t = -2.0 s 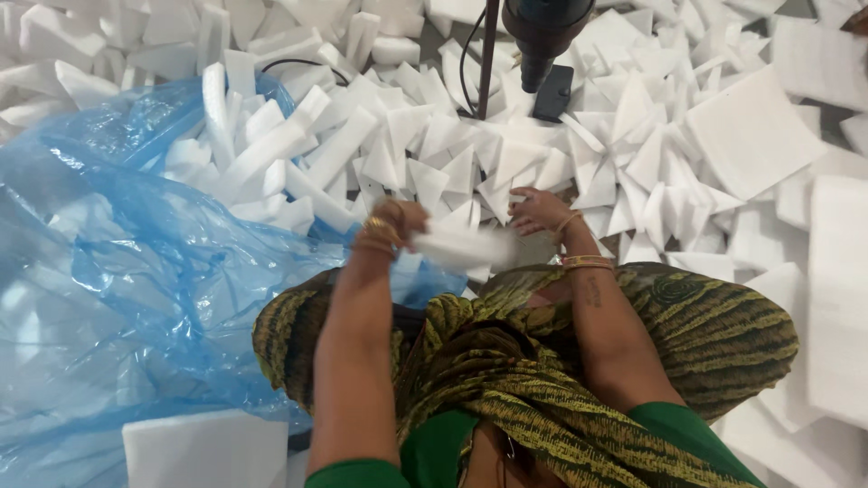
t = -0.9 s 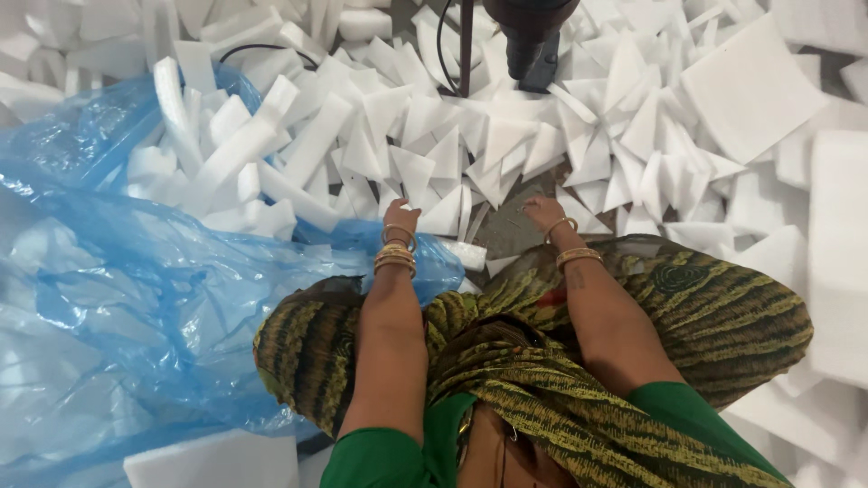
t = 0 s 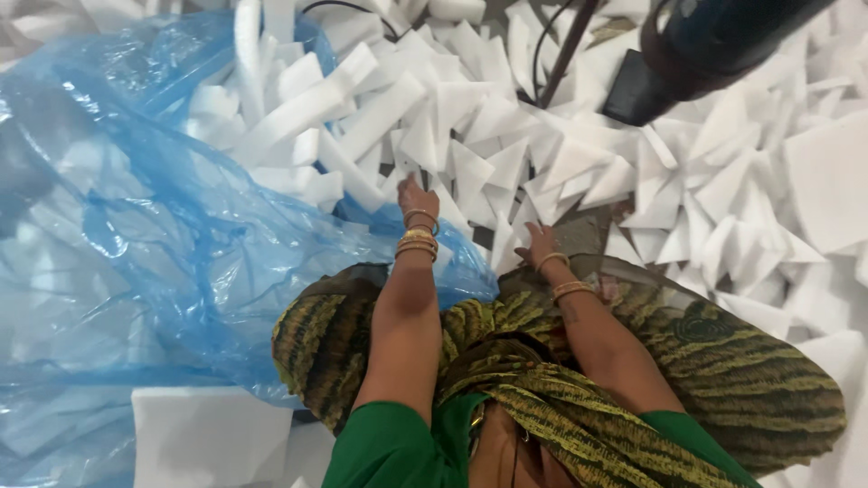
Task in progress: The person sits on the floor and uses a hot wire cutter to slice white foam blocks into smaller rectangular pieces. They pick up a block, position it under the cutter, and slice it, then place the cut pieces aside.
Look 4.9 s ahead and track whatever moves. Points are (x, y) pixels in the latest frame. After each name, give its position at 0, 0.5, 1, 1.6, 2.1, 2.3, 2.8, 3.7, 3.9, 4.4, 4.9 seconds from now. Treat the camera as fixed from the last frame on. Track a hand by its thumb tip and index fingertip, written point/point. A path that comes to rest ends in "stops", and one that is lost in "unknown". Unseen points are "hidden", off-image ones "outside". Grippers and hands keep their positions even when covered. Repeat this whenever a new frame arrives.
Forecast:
flat white foam slab: hidden hidden hidden (422, 160) (498, 175) (512, 170) (514, 200) (524, 214) (516, 212) (529, 228) (529, 236)
white foam triangle: (509, 241) (507, 222) (508, 191) (511, 187) (523, 240) (562, 256) (571, 363) (574, 281) (582, 242) (603, 223) (612, 252)
left hand: (429, 189)/(410, 168) (434, 199)/(398, 197) (436, 187)/(401, 182) (450, 191)/(410, 178) (522, 202)/(492, 173) (521, 186)/(508, 158) (504, 222)/(501, 173) (518, 186)/(521, 162) (516, 193)/(515, 156) (533, 211)/(529, 167) (536, 218)/(529, 173)
right hand: (511, 248)/(523, 216) (511, 240)/(532, 216) (516, 223)/(524, 230) (527, 222)/(536, 228) (548, 226)/(552, 232) (564, 211)/(569, 219) (545, 213)/(548, 201) (542, 214)/(550, 199) (566, 194)/(572, 168) stops

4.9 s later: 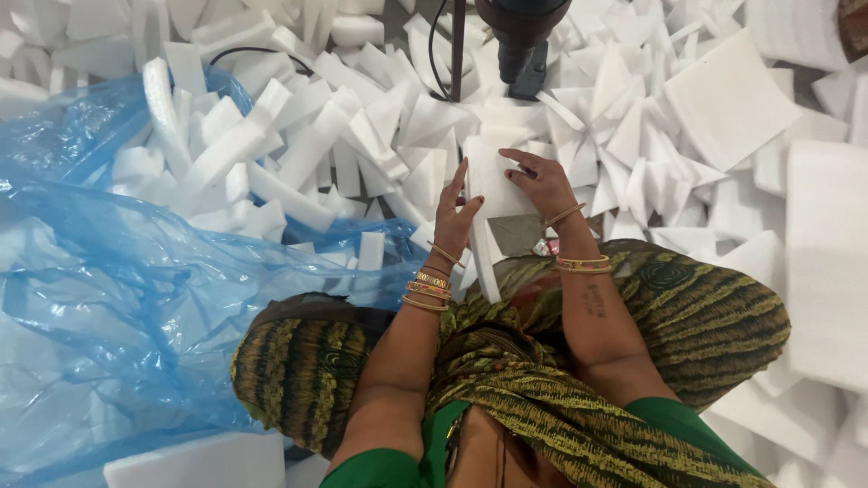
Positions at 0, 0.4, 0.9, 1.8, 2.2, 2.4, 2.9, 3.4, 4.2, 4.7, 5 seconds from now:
flat white foam slab: (479, 221) (485, 204) (495, 137) (480, 218) (428, 179) (412, 191) (418, 189) (410, 195) (457, 216) (464, 215) (479, 186)
white foam triangle: (503, 188) (508, 172) (522, 110) (504, 184) (454, 192) (450, 195) (458, 196) (444, 215) (487, 239) (493, 239) (510, 215)
white foam triangle: hidden hidden hidden hidden hidden hidden hidden (535, 163) (489, 186) (493, 186) (505, 157)
left hand: (481, 203)/(464, 160) (470, 170)/(471, 143) (501, 107)/(479, 59) (471, 183)/(469, 150) (409, 171)/(427, 169) (400, 172)/(393, 158) (408, 172)/(399, 149) (407, 176)/(390, 159) (458, 189)/(450, 163) (460, 186)/(462, 162) (473, 152)/(481, 133)
right hand: (506, 176)/(502, 153) (511, 160)/(508, 138) (525, 79)/(518, 64) (507, 167)/(506, 140) (476, 196)/(471, 181) (479, 203)/(473, 180) (499, 274)/(475, 255) (538, 172)/(551, 164) (503, 188)/(491, 159) (509, 186)/(496, 155) (521, 161)/(507, 131)

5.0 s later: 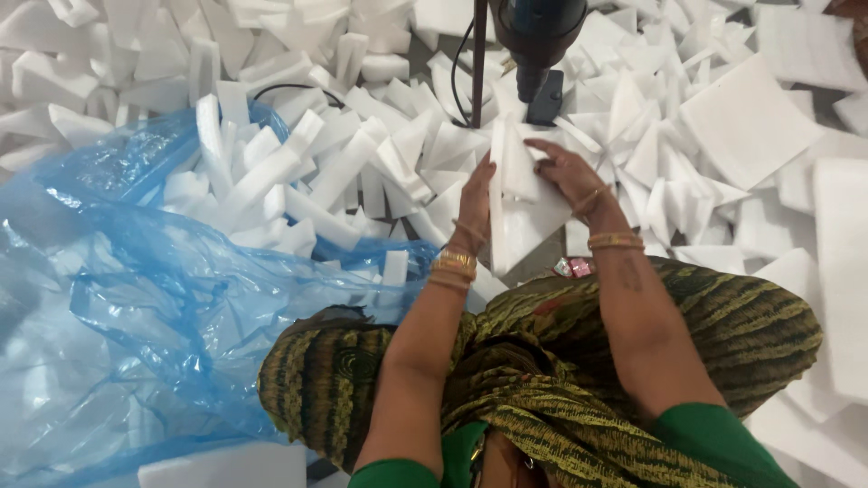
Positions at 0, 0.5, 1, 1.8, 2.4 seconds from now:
flat white foam slab: (498, 199) (518, 188) (504, 252) (484, 249) (476, 233)
white foam triangle: (529, 226) (551, 204) (537, 266) (522, 272) (499, 248)
white foam triangle: (522, 171) (550, 142) (529, 205) (524, 208) (522, 180)
left hand: (492, 167)/(499, 150) (509, 128)/(518, 111) (494, 210)/(486, 183) (491, 207)/(494, 184) (475, 211)/(496, 197)
right hand: (538, 174)/(524, 147) (565, 132)/(551, 105) (542, 199)/(526, 166) (558, 171)/(542, 153) (563, 164)/(550, 142)

